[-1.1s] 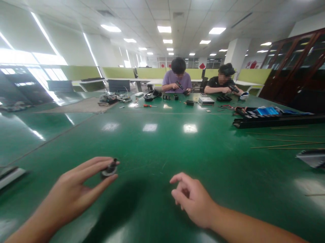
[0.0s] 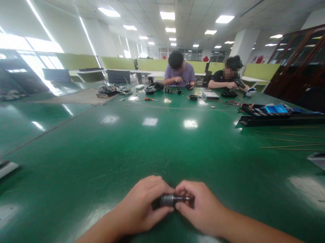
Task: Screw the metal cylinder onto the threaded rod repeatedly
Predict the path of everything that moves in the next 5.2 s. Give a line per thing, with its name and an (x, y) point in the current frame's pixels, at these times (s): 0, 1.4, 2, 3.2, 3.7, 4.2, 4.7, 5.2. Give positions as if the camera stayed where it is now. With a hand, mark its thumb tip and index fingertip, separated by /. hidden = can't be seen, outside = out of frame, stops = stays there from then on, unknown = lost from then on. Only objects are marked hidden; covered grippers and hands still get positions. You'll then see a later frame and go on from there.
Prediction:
metal cylinder with shaft: (169, 200) (169, 197) (169, 197) (168, 197) (168, 196) (168, 196) stops
left hand: (170, 209)/(175, 200) (171, 204)/(172, 195) (171, 204)/(172, 194) (170, 204)/(172, 194) (170, 204)/(171, 194) (169, 204)/(171, 194) stops

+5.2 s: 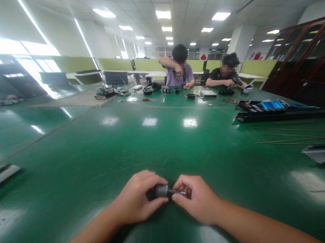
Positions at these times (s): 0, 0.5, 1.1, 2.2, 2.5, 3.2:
dark coil spring: (179, 192) (180, 192) (184, 188) (177, 194) (178, 192) (172, 200)
left hand: (165, 198)/(167, 188) (164, 196)/(166, 187) (160, 192)/(163, 183) unknown
right hand: (175, 198)/(175, 197) (175, 199)/(175, 196) (177, 191)/(179, 192) (172, 201)/(174, 198) (172, 197)/(173, 198) (168, 211)/(162, 204)

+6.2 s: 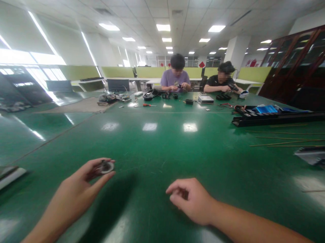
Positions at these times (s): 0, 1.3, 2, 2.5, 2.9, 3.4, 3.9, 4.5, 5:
metal cylinder with shaft: (106, 167) (167, 188) stops
left hand: (116, 170)/(112, 163) (167, 191)/(171, 184) (166, 192)/(171, 185) (167, 191)/(171, 184) (166, 191)/(170, 184) stops
right hand: (172, 198)/(166, 197) (175, 192)/(173, 189) (175, 192)/(174, 190) stops

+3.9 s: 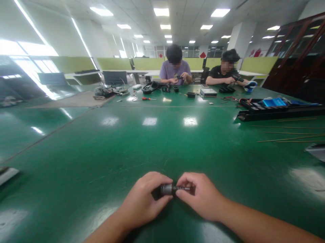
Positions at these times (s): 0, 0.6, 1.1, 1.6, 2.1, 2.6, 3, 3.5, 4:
metal cylinder with shaft: (168, 190) (168, 190) (168, 190) (167, 190) (167, 191) (167, 190) (167, 190) (166, 188) (162, 185)
left hand: (168, 195)/(173, 186) (168, 194)/(172, 185) (168, 194)/(173, 186) (167, 195)/(173, 186) (168, 196)/(173, 187) (168, 195)/(173, 186) (168, 195)/(173, 187) (167, 193)/(172, 184) (164, 190)/(168, 182)

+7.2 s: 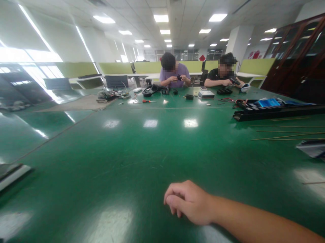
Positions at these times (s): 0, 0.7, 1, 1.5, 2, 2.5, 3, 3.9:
metal cylinder with shaft: hidden hidden (97, 160) (165, 179) stops
right hand: (167, 203)/(166, 209) (166, 208)/(165, 209) (170, 193)/(169, 192) (179, 187)/(174, 169) (177, 187)/(173, 181) (174, 185)/(172, 183) (174, 183)/(173, 184) (175, 182)/(174, 183)

